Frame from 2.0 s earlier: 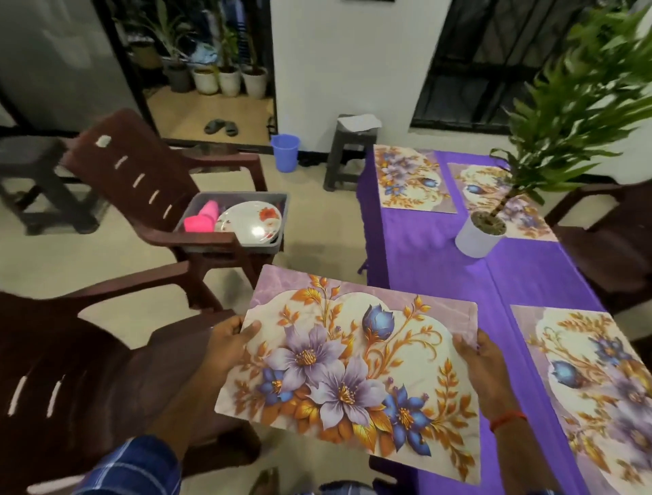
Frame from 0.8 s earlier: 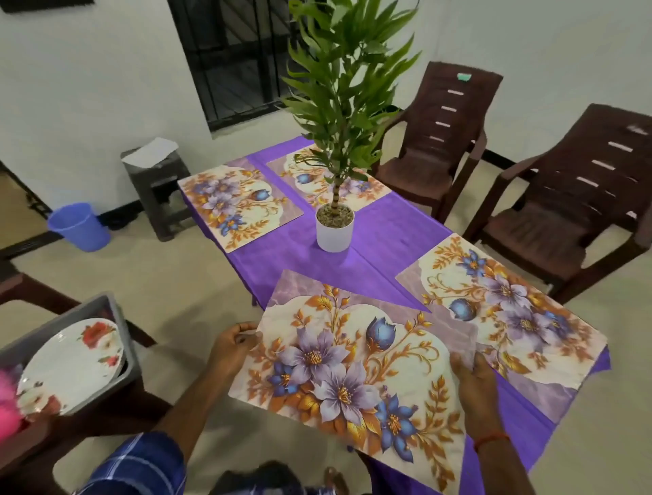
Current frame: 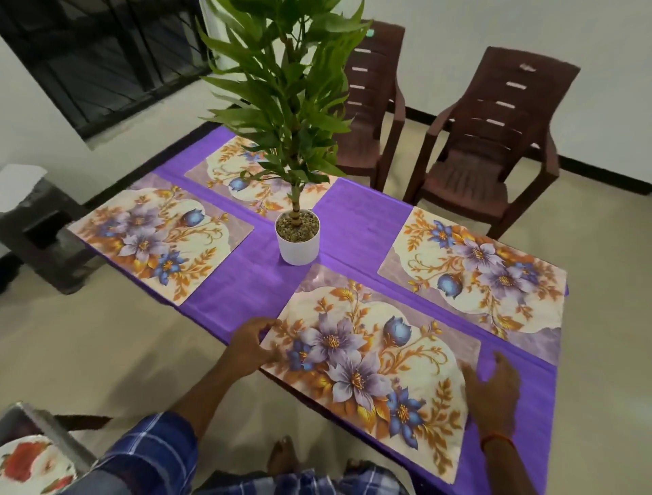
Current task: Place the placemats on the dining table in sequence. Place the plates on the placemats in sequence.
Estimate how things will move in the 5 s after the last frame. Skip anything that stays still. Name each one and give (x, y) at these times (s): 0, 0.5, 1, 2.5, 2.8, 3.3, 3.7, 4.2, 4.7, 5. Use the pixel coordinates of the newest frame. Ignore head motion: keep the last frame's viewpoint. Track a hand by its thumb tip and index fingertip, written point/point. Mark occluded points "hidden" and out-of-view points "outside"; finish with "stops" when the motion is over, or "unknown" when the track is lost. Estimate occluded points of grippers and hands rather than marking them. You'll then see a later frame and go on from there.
floral placemat: (369, 365) (371, 356) (370, 356) (322, 301) stops
white rose-patterned plate: (36, 470) (36, 470) (36, 470) (36, 470) (36, 470) (36, 470) (36, 470) outside outside outside
left hand: (286, 358)/(279, 327) (280, 382)/(295, 332) (274, 379)/(290, 336) (138, 419)/(113, 393) (44, 476)/(11, 459) outside outside outside outside outside
right hand: (463, 369)/(488, 359) (368, 448)/(383, 377) (366, 445)/(379, 383) (201, 380)/(191, 347) (108, 418)/(88, 388) outside outside outside (26, 455)/(23, 438) (30, 452)/(20, 442)

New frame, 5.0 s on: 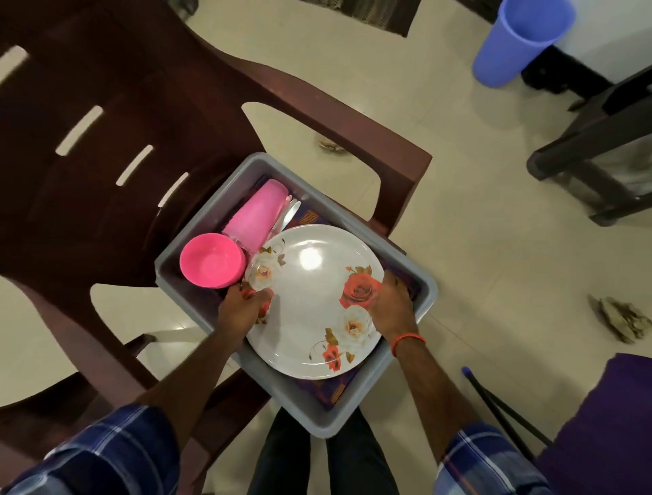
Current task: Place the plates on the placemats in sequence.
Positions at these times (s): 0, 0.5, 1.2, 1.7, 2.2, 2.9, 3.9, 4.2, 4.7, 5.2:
white rose-patterned plate: (314, 301) (337, 312) (439, 431) outside outside outside outside outside outside outside
left hand: (270, 291)/(249, 286) (268, 288)/(245, 281) (350, 359)/(350, 360) outside/(508, 486) outside outside outside outside outside outside
right hand: (371, 303)/(383, 281) (421, 315)/(441, 306) outside outside outside outside outside outside outside outside

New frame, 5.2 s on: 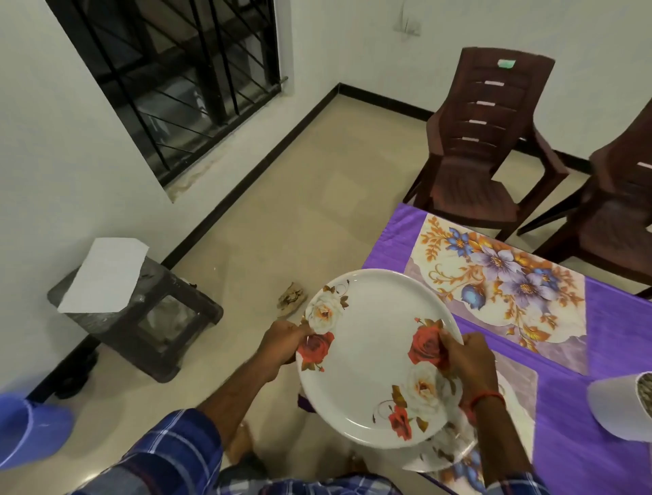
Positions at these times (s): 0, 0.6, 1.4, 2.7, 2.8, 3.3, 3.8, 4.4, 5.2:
white rose-patterned plate: (378, 357) (263, 309) (285, 198) (362, 131) (372, 132) (429, 136) (457, 157) (481, 174) (492, 219)
left hand: (318, 328)/(305, 340) (203, 282)/(188, 287) (243, 173)/(235, 182) (353, 106)/(342, 104) (363, 107)/(352, 104) (429, 110)/(419, 108) (471, 131)/(461, 132) (516, 162)/(507, 157) (542, 216)/(536, 205)
right hand: (443, 327)/(455, 342) (320, 283)/(335, 298) (333, 182)/(347, 190) (403, 141)/(402, 151) (411, 143)/(411, 152) (465, 156)/(461, 158) (483, 183)/(470, 191) (487, 200)/(468, 199) (473, 246)/(460, 243)

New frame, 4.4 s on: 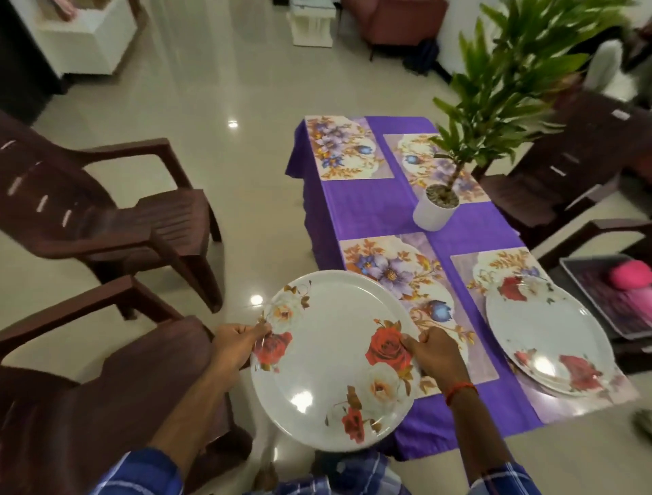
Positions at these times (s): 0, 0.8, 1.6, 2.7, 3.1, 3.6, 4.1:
white rose-patterned plate: (335, 360) (380, 321) (397, 295) (405, 291) (404, 270) (347, 203) (317, 157)
left hand: (270, 326)/(261, 342) (337, 277)/(327, 286) (372, 251)/(361, 252) (380, 248)/(370, 251) (375, 229)/(362, 235) (325, 171)/(313, 176) (293, 136)/(284, 136)
right hand: (399, 331)/(417, 352) (439, 324)/(441, 338) (449, 317)/(450, 332) (459, 314)/(460, 323) (456, 292)/(457, 303) (391, 208)/(396, 217) (355, 164)/(365, 168)

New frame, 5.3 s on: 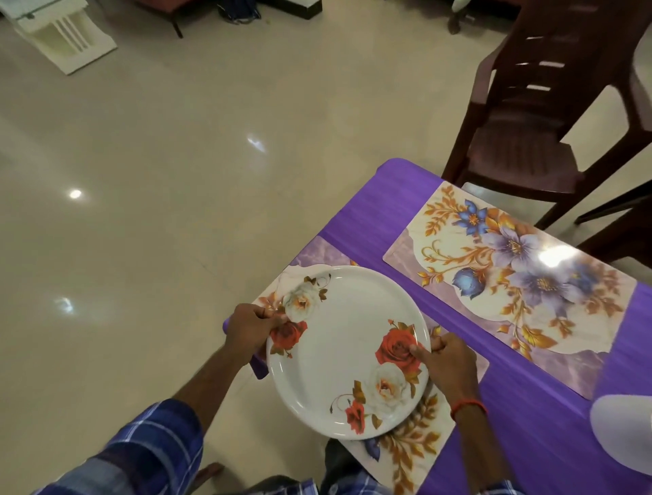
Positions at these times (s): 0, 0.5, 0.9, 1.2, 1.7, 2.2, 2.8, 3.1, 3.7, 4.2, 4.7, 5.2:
white rose-patterned plate: (348, 352) (347, 348) (345, 350) (325, 331) (235, 281) (238, 222) (260, 153) (279, 121) (329, 100) (396, 89) (455, 87) (492, 97)
left hand: (286, 318)/(275, 326) (286, 314)/(275, 322) (285, 310)/(273, 321) (269, 293)/(253, 302) (187, 237)/(177, 247) (201, 179)/(191, 185) (238, 113)/(228, 120) (268, 79)/(257, 86) (334, 51)/(327, 64) (413, 42)/(404, 52) (494, 46)/(481, 56) (549, 71)/(537, 78)
right hand: (413, 346)/(436, 356) (411, 345)/(430, 351) (412, 342)/(426, 348) (398, 330)/(411, 343) (299, 275)/(313, 281) (300, 230)/(306, 241) (313, 160)/(315, 171) (324, 133)/(328, 149) (366, 120)/(358, 136) (429, 114)/(418, 131) (476, 120)/(460, 126) (486, 123)/(473, 127)

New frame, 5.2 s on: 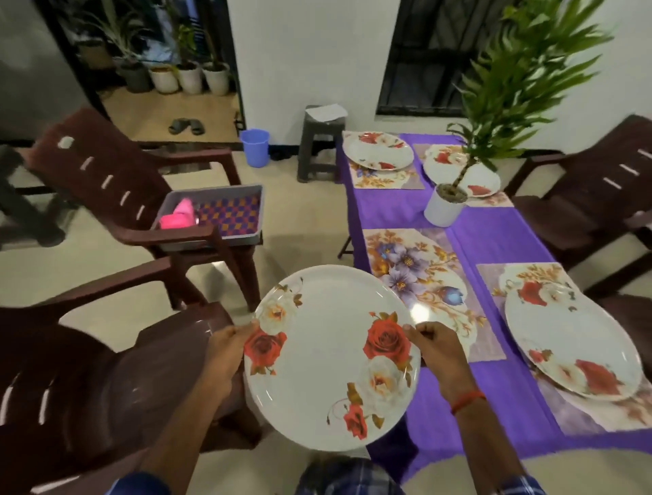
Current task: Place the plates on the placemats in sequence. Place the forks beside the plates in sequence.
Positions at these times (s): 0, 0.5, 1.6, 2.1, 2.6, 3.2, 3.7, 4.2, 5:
white rose-patterned plate: (332, 357) (362, 307) (408, 276) (414, 269) (414, 274) (414, 275) (415, 274) (420, 270) (420, 269)
left hand: (258, 323)/(259, 334) (310, 262)/(307, 276) (389, 230)/(382, 236) (401, 226)/(395, 230) (399, 230)/(394, 235) (394, 233)/(392, 237) (397, 232)/(395, 233) (403, 231)/(401, 230) (374, 217)/(373, 211)
right hand: (404, 327)/(407, 339) (425, 302)/(432, 314) (449, 307)/(457, 314) (457, 302)/(457, 309) (460, 315)/(461, 316) (463, 315)/(463, 312) (460, 312)/(462, 313) (459, 314)/(463, 311) (419, 259)/(429, 255)

